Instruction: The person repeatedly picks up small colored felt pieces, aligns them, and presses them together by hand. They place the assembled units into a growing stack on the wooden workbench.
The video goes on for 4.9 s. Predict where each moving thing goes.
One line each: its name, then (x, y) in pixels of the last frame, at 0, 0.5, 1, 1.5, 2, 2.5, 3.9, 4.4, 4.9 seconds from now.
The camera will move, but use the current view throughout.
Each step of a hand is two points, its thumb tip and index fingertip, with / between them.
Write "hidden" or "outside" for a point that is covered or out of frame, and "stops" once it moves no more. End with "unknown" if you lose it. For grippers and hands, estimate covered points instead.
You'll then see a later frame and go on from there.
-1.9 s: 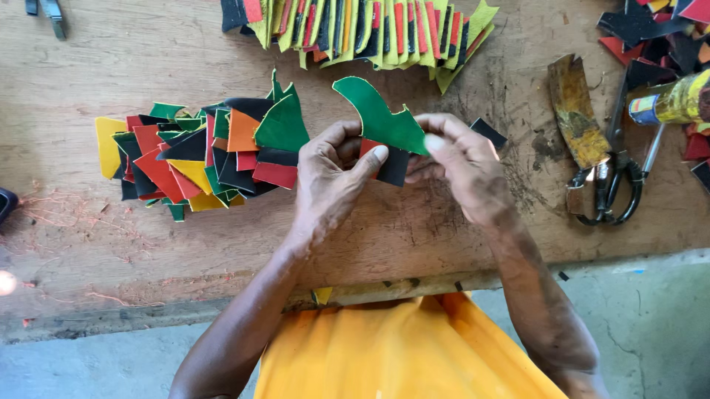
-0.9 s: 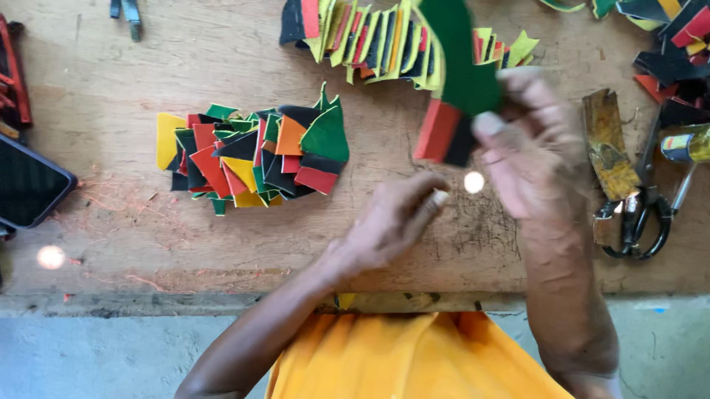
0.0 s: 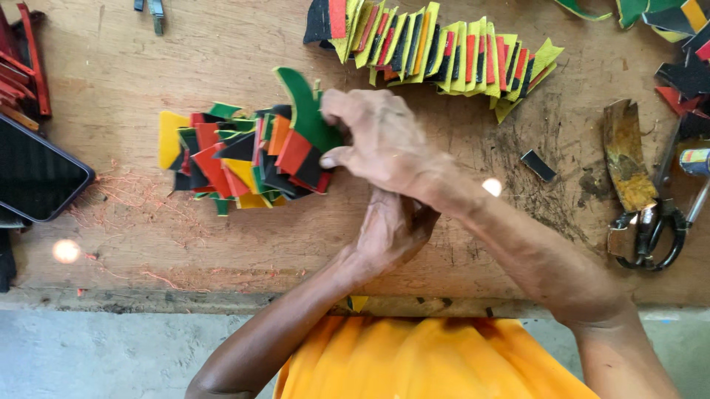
green fin-shaped piece with red-black patch: (308, 122) (300, 134) stops
red and black two-band piece: hidden hidden hidden (619, 91) (507, 96) (453, 129) (427, 128) stops
long green strip with yellow back: (532, 73) (532, 73) (548, 81) (634, 88) (509, 117) (528, 205) (454, 133) stops
left hand: (429, 207)/(423, 184) (477, 207)/(478, 163) (515, 141)/(552, 74) (495, 111)/(551, 87) (503, 102)/(508, 82) (441, 119)/(452, 102) (438, 123)/(439, 106) (435, 120)/(434, 102) (433, 120)/(433, 104)
right hand: (326, 161)/(340, 130) (548, 74)/(549, 71) (542, 103)/(575, 64) (638, 91)/(657, 76) (514, 145)/(514, 138) (529, 157)/(545, 143) (467, 132)/(472, 104) stops

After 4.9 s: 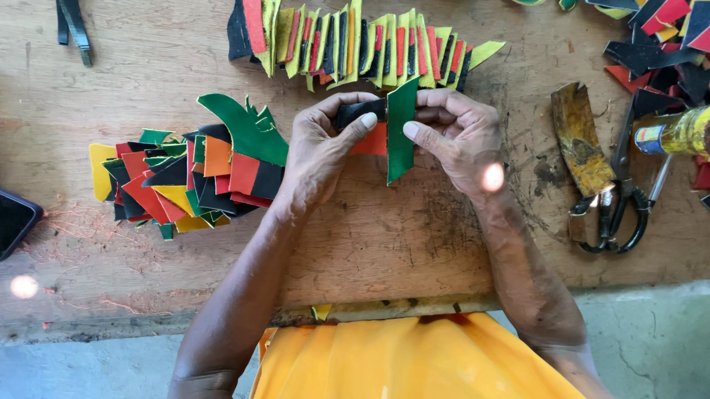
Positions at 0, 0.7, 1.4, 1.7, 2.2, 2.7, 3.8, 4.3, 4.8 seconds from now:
red and black two-band piece: (366, 126) (365, 135) (367, 150) (367, 150) (366, 154) (370, 151) (371, 139) (372, 141) (371, 120)
long green strip with yellow back: (402, 130) (398, 136) (403, 154) (403, 154) (402, 166) (409, 152) (408, 142) (408, 144) (407, 125)
left hand: (375, 118)/(376, 100) (378, 122)/(380, 107) (383, 130)/(386, 121) (385, 135)/(387, 124) (385, 141)/(387, 134) (385, 141)/(381, 106) (383, 134)/(370, 96) (386, 143)/(377, 104) (385, 131)/(373, 84)
right hand: (409, 128)/(411, 99) (403, 132)/(406, 103) (404, 131)/(407, 117) (404, 131)/(407, 117) (399, 137)/(403, 130) (406, 138)/(412, 119) (408, 141)/(415, 133) (402, 142)/(407, 128) (412, 142)/(411, 127)

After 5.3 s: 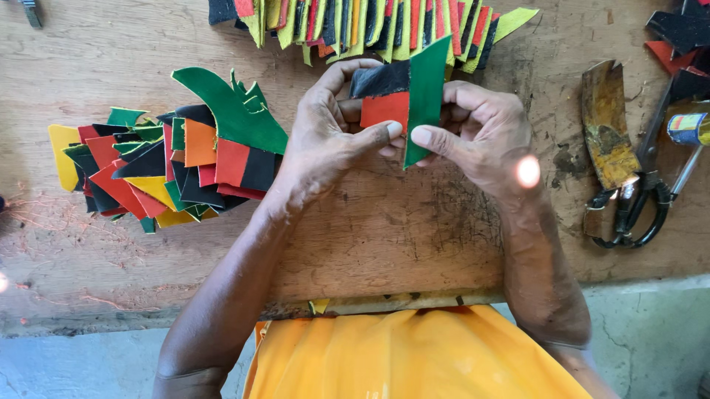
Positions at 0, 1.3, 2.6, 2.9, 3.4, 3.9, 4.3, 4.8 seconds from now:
red and black two-band piece: (384, 95) (389, 109) (393, 151) (386, 157) (376, 159) (385, 154) stops
long green strip with yellow back: (426, 102) (429, 116) (426, 167) (414, 181) (413, 175) stops
small black rectangular scrap: (523, 157) (523, 157) (474, 161) (406, 163) (367, 146) hidden hidden hidden
left hand: (396, 125)/(380, 66) (400, 136)/(401, 102) (389, 212)/(408, 183) (400, 242)/(407, 201) (388, 247)/(402, 203) (387, 241)/(402, 195) (397, 238)/(401, 193) (395, 240)/(404, 197)
right hand: (420, 132)/(417, 107) (410, 130)/(401, 126) (479, 162)/(484, 159) (409, 168)/(420, 160) (377, 147)/(392, 144) (406, 159)/(413, 155) (405, 122)/(406, 125) (412, 149)/(427, 153)

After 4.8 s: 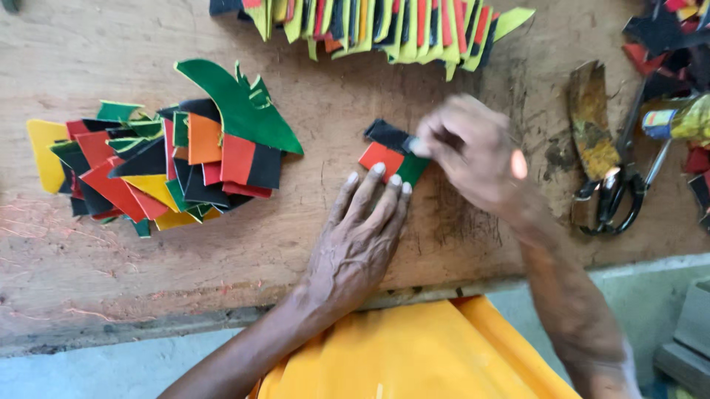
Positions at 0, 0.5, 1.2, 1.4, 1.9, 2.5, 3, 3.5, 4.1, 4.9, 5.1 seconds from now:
red and black two-band piece: (384, 147) (382, 147) (377, 153) (378, 158) (376, 155) (377, 155) (370, 160) (362, 158) (400, 161) (401, 159) (408, 160)
long green strip with yellow back: (413, 165) (411, 160) (405, 172) (407, 176) (409, 164) (406, 173) hidden hidden (428, 168) (426, 178) (431, 172)
small black rectangular scrap: hidden hidden hidden hidden hidden hidden hidden hidden (424, 178) (466, 126) (478, 112)
left hand: (394, 231)/(403, 188) (393, 232)/(400, 186) (386, 239)/(400, 191) (385, 239)/(398, 191) (385, 237)/(396, 192) (388, 240)/(398, 191) (384, 244)/(398, 198) (386, 237)/(396, 193) (384, 220)/(397, 171) (401, 209)/(401, 169) (411, 183)/(400, 128)
right hand: (411, 141)/(426, 145) (392, 153)/(407, 148) (399, 137)/(412, 135) (400, 149)/(411, 149) (412, 145)/(415, 146) (399, 162)/(408, 161) (371, 138)/(378, 141) (354, 133)/(363, 128) (427, 182)/(439, 180) (433, 135)/(444, 138) (451, 98)/(469, 105)

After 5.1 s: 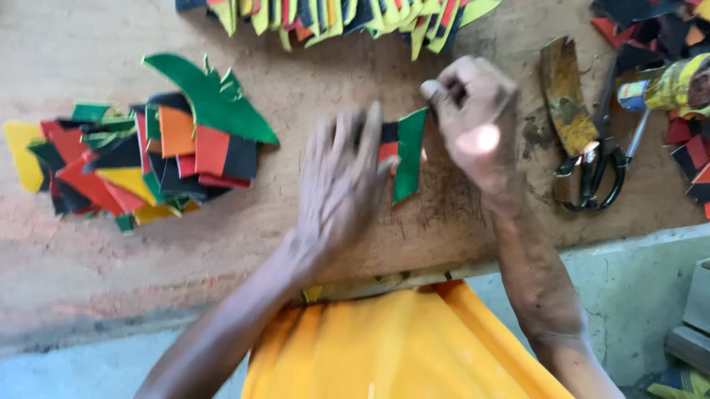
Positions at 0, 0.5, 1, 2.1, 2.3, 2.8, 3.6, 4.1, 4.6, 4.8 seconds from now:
red and black two-band piece: (385, 143) (370, 157) (367, 166) (362, 151) (419, 56) (190, 113) (196, 120) stops
long green strip with yellow back: (409, 154) (405, 161) (396, 164) (394, 146) (469, 62) (233, 125) (243, 131) stops
small black rectangular scrap: (453, 91) (442, 103) stops
short green trapezoid with yellow back: hidden hidden hidden hidden hidden outside outside (481, 12) outside outside
left hand: (389, 166)/(373, 111) (388, 147)/(375, 114) (384, 133)/(371, 100) (354, 91)/(356, 74) (366, 127)/(368, 110) (383, 157)/(388, 144) (416, 66)/(445, 11) (444, 54)/outside (432, 60)/outside (437, 57)/outside
right hand: (425, 79)/(444, 84) (397, 152)/(403, 135) (389, 154)/(389, 135) (408, 154)/(408, 121) (457, 94)/(468, 62) (263, 156)/(238, 91) (492, 1)/outside (463, 38)/outside (449, 40)/outside (453, 35)/outside

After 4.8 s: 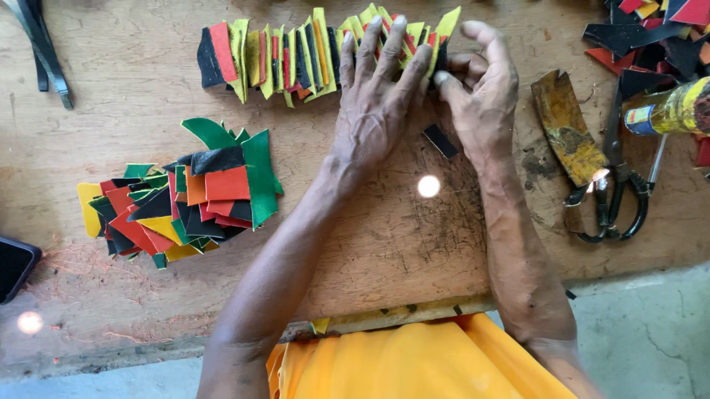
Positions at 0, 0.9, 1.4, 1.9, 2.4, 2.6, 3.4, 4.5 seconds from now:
diagonally split red and black square: (437, 58) (451, 80) (365, 135) (355, 127) (348, 126) (347, 127) (344, 127) (342, 130)
short green trapezoid with yellow back: (445, 31) (475, 53) (372, 182) (404, 110) (389, 123) (388, 124) (381, 120) (382, 116)
left hand: (431, 93)/(433, 37) (434, 85)/(422, 44) (363, 138)/(361, 121) (361, 130)/(352, 99) (341, 119)/(336, 101) (347, 125)/(337, 104) (371, 143)/(346, 100) (349, 120)/(350, 100)
right hand: (441, 73)/(464, 29) (467, 80)/(477, 60) (365, 181)/(373, 178) (412, 121)/(414, 102) (394, 149)/(400, 105) (391, 147)/(396, 101) (400, 141)/(402, 98) (391, 143)/(396, 115)

